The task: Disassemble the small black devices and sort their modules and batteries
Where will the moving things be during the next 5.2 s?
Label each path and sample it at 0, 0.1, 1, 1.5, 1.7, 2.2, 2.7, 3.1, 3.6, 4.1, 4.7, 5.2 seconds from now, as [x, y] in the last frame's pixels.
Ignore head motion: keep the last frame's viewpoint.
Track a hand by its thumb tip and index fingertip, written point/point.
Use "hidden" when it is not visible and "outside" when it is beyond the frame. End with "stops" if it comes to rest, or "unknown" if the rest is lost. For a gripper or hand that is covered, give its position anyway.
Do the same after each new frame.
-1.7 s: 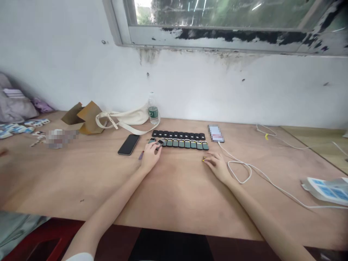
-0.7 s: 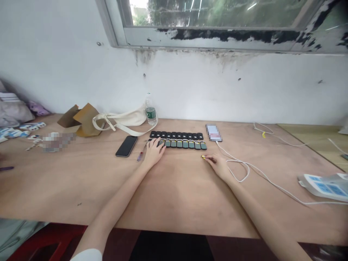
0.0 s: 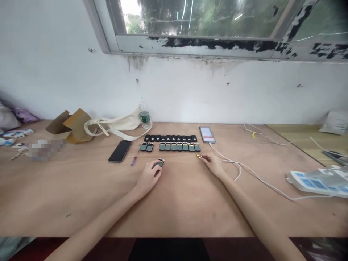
small gray-screen module: [160, 163] [163, 165] [175, 165] [175, 167] [176, 167] [175, 166] [158, 156] [155, 150] [156, 146] stops
small gray-screen module: [162, 146] [162, 146] [162, 146] [162, 146] [162, 146] [162, 146] [162, 146] [162, 146] [162, 146] [161, 148] [173, 165] [178, 165]
yellow and white battery: [199, 157] [200, 155] [204, 149] stops
yellow and white battery: hidden hidden hidden hidden hidden [179, 166] [198, 162] [204, 158] [204, 152] stops
left hand: [160, 169]/[162, 171] [162, 171]/[165, 172] [172, 171]/[175, 171] [174, 172]/[178, 173] [175, 172]/[177, 173] [174, 172]/[177, 173] [162, 164]/[163, 157] [161, 160]/[159, 151] [161, 154]/[160, 145] [163, 158]/[166, 155] [171, 171]/[175, 166] [178, 170]/[181, 167]
right hand: [201, 157]/[199, 156] [202, 157]/[200, 156] [205, 149]/[204, 145] [182, 163]/[178, 167] [182, 160]/[179, 166] [180, 165]/[182, 167] [199, 163]/[197, 163] [205, 158]/[204, 158] [204, 152]/[203, 150] [204, 150]/[204, 147] [191, 162]/[186, 160] [184, 161]/[180, 164]

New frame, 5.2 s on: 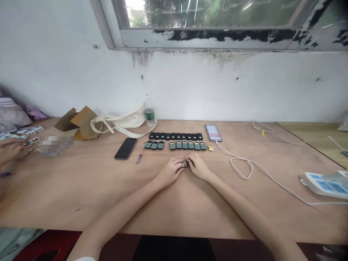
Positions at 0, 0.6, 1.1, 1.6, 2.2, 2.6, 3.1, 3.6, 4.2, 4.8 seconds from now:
small gray-screen module: [184, 164] [186, 165] [174, 160] [167, 151] [166, 146] stops
small gray-screen module: [172, 146] [172, 146] [172, 146] [172, 146] [172, 146] [172, 146] [173, 148] [185, 168] [185, 167] [174, 157]
yellow and white battery: hidden [189, 163] [194, 164] [211, 160] [211, 151] stops
yellow and white battery: hidden hidden hidden hidden hidden hidden hidden hidden [189, 165] [196, 170]
left hand: [183, 168]/[187, 166] [183, 168]/[187, 166] [176, 164]/[176, 159] [170, 159]/[169, 150] [168, 154]/[168, 146] [168, 152]/[168, 144] [174, 157]/[175, 150] [181, 173]/[185, 172] [182, 172]/[185, 171] [175, 165]/[177, 158]
right hand: [190, 160]/[186, 162] [191, 159]/[189, 162] [193, 164]/[192, 163] [211, 159]/[210, 159] [210, 152]/[209, 152] [211, 151]/[210, 150] [211, 151]/[210, 149] [195, 164]/[190, 164] [191, 161]/[190, 166] [196, 171]/[197, 168]

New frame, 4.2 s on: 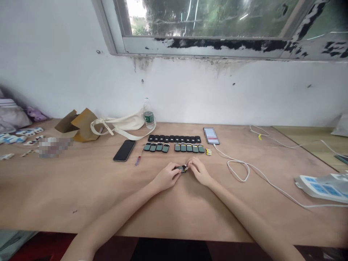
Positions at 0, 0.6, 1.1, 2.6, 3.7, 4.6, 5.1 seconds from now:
small gray-screen module: [183, 169] [172, 159] [171, 152] [171, 148] stops
small gray-screen module: [177, 147] [177, 147] [177, 147] [177, 147] [178, 148] [184, 167] [185, 167]
yellow and white battery: [187, 167] [194, 172] [198, 168] [207, 159] [209, 157] stops
small red and blue screwdriver: [138, 159] [138, 159] [138, 159] [137, 161] [134, 165] stops
left hand: [180, 174]/[183, 174] [173, 167]/[176, 160] [174, 163]/[173, 153] [136, 163]/[138, 160] [175, 159]/[179, 152] [183, 171]/[184, 171] [183, 171]/[183, 172]
right hand: [189, 163]/[188, 168] [193, 173]/[195, 170] [200, 172]/[199, 166] [207, 159]/[206, 159] [209, 155]/[208, 156] [188, 163]/[185, 167] [191, 160]/[189, 165]

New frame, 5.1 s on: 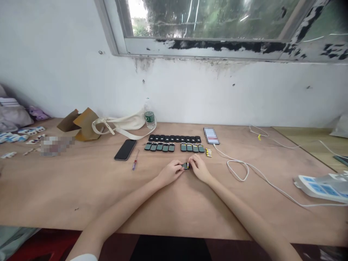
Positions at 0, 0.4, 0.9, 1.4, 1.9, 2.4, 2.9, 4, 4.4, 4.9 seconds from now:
small gray-screen module: [185, 166] [186, 164] [177, 151] [178, 147] stops
small gray-screen module: [183, 148] [183, 148] [183, 148] [183, 148] [184, 150] [187, 165] stops
yellow and white battery: [189, 164] [195, 165] [205, 160] [209, 158] stops
left hand: [183, 170]/[183, 172] [183, 170]/[185, 169] [182, 164]/[180, 154] [182, 158]/[180, 148] [185, 159]/[187, 154] [185, 172]/[187, 169] [184, 171]/[185, 172] stops
right hand: [191, 159]/[190, 164] [192, 165]/[191, 162] [204, 160]/[203, 161] [209, 156]/[208, 158] [210, 157]/[209, 156] [194, 164]/[189, 165] [190, 159]/[187, 163] stops

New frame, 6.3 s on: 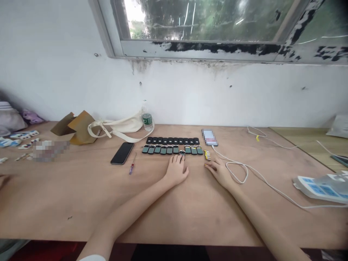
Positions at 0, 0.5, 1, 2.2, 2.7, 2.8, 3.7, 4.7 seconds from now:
small gray-screen module: [188, 150] [188, 150] [188, 152] [188, 169] [191, 165] [190, 162] [188, 150] [188, 150]
small gray-screen module: [194, 151] [194, 151] [194, 151] [194, 151] [194, 151] [194, 151] [194, 151] [191, 173]
yellow and white battery: hidden hidden hidden [192, 168] [205, 167] [207, 165] stops
left hand: [187, 168]/[186, 158] [187, 159]/[186, 151] [190, 163]/[191, 156] [187, 173]/[187, 175] [192, 174]/[192, 169] [192, 173]/[192, 166] [194, 159]/[193, 149] [189, 177]/[188, 177]
right hand: [207, 165]/[205, 166] [208, 163]/[206, 163] [209, 162]/[207, 161] [193, 163]/[193, 166] [206, 167]/[205, 167] [207, 165]/[206, 166] [207, 163]/[205, 163] [196, 165]/[194, 171]

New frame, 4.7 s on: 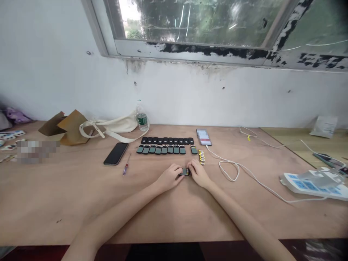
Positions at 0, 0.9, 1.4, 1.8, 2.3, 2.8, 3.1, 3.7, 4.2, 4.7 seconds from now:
small gray-screen module: [185, 172] [185, 171] [184, 171] [185, 169] [187, 155] [189, 149] stops
small gray-screen module: [194, 150] [194, 150] [194, 150] [194, 150] [194, 150] [194, 150] [195, 156] [184, 174] stops
yellow and white battery: hidden hidden [188, 170] [198, 171] [200, 165] [201, 164] [202, 162] [202, 166] [202, 166] hidden
left hand: [183, 176]/[182, 177] [184, 175]/[182, 176] [184, 175]/[183, 176] [186, 178]/[188, 173] [192, 166]/[192, 157] [195, 159]/[195, 149] [197, 165]/[198, 161] [182, 178]/[183, 178] stops
right hand: [189, 164]/[188, 170] [190, 164]/[188, 170] [188, 168]/[189, 170] [198, 171]/[197, 172] [201, 166]/[200, 166] [200, 164]/[199, 162] [201, 164]/[200, 162] [190, 169]/[186, 173] [190, 165]/[188, 171] [191, 169]/[191, 168]

